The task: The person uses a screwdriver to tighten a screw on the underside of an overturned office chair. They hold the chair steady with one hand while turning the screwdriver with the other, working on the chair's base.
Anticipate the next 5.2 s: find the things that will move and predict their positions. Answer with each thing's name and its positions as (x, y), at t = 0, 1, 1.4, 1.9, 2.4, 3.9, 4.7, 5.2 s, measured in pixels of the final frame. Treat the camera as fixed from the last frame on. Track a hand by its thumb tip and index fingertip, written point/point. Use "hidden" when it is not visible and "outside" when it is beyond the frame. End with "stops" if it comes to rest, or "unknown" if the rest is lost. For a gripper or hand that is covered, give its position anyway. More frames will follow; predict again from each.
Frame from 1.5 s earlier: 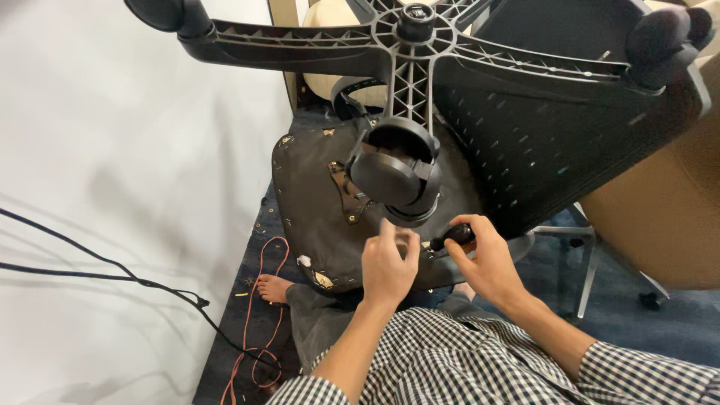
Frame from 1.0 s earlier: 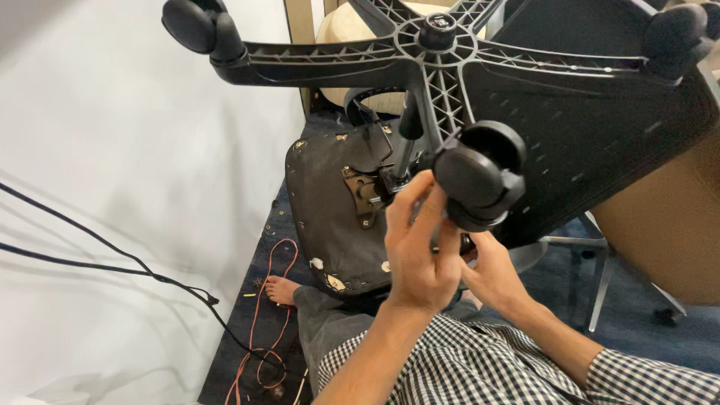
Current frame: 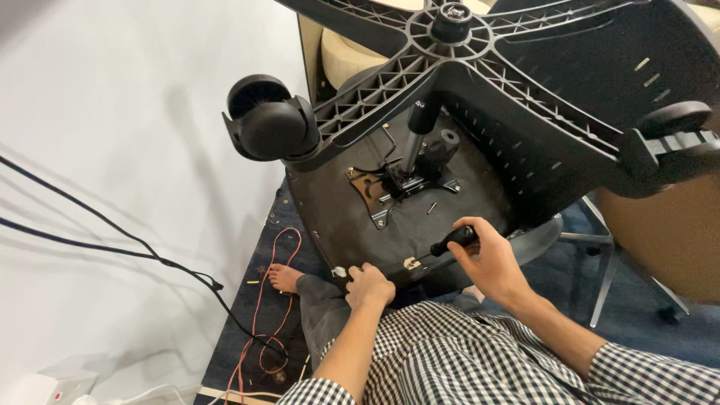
black-handled screwdriver: (450, 241) (443, 241) (439, 242) (443, 241) (443, 245) (439, 245) stops
left hand: (385, 286)/(369, 271) (436, 256)/(430, 241) (423, 246)/(432, 223) (445, 259)/(442, 233) (442, 263)/(440, 237) (438, 261)/(437, 234) (440, 262)/(441, 238) (432, 259)/(435, 237)
right hand: (450, 248)/(457, 228) (438, 251)/(441, 231) (435, 255)/(432, 233) (447, 248)/(436, 226) (442, 253)/(436, 225) (437, 243)/(437, 226) (441, 256)/(432, 234) (437, 253)/(436, 231)

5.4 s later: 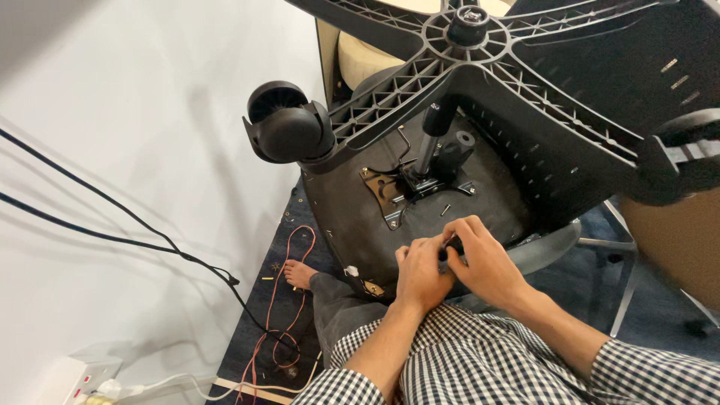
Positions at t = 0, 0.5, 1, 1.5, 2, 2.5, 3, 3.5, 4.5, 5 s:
left hand: (449, 266)/(450, 239) (449, 267)/(451, 248) (447, 264)/(441, 253) (449, 266)/(448, 244) (446, 265)/(441, 245) (443, 262)/(439, 245) (446, 265)/(444, 247) (443, 261)/(434, 243) (437, 257)/(436, 248) (445, 265)/(448, 247)
right hand: (450, 252)/(447, 233) (450, 264)/(442, 240) (451, 254)/(452, 237) (449, 258)/(441, 238) (442, 270)/(437, 244) (445, 251)/(445, 237) (442, 255)/(439, 241) (444, 250)/(450, 232) (442, 257)/(437, 242) (449, 257)/(440, 242)

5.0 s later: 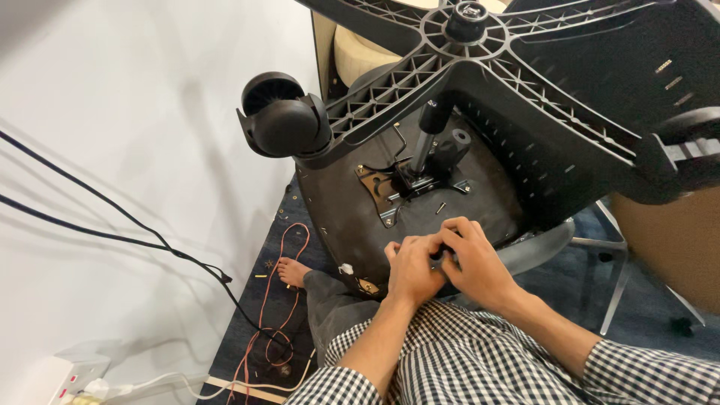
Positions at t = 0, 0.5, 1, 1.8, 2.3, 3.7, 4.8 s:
right hand: (446, 256)/(437, 241) (444, 258)/(434, 239) (440, 261)/(443, 235) (439, 257)/(442, 235) (445, 247)/(443, 235) (440, 259)/(445, 239) (444, 245)/(450, 232)

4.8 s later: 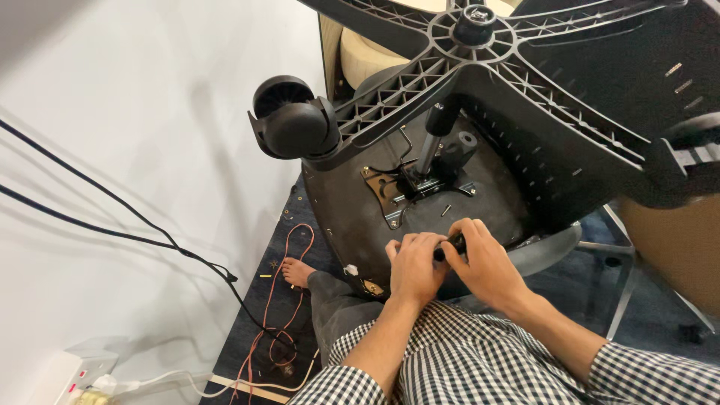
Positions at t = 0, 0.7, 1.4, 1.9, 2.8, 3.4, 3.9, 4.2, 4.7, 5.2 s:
right hand: (448, 246)/(455, 233) (443, 253)/(447, 238) (442, 258)/(445, 239) (446, 252)/(453, 233) (446, 261)/(443, 238) (448, 253)/(447, 239) (444, 253)/(443, 233) (441, 262)/(440, 243) (445, 261)/(439, 241) (447, 261)/(441, 243)

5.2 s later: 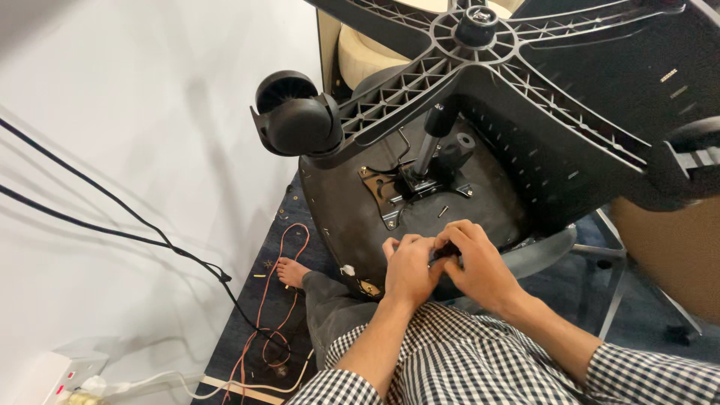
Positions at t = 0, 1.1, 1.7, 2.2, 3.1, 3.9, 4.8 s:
right hand: (447, 261)/(440, 243) (445, 265)/(436, 251) (446, 255)/(449, 237) (446, 258)/(440, 236) (440, 263)/(442, 240) (445, 257)/(445, 240) (448, 257)/(451, 230)

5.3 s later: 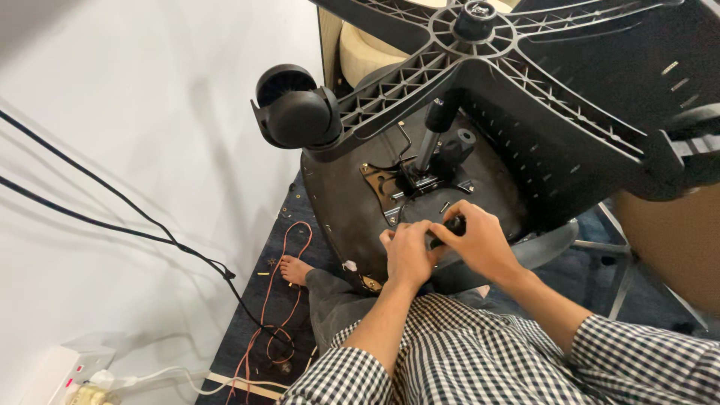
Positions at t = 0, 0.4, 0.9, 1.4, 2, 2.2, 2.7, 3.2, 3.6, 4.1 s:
left hand: (442, 250)/(434, 230) (447, 238)/(440, 222) (451, 239)/(438, 224) (451, 236)/(443, 216) (446, 239)/(442, 220) stops
right hand: (435, 228)/(447, 217) (443, 223)/(444, 207) (448, 225)/(449, 208) (448, 223)/(446, 201) (443, 221)/(447, 201) (447, 224)/(449, 205) (445, 225)/(448, 200) (437, 228)/(443, 212) (440, 223)/(446, 211) (443, 226)/(443, 201)

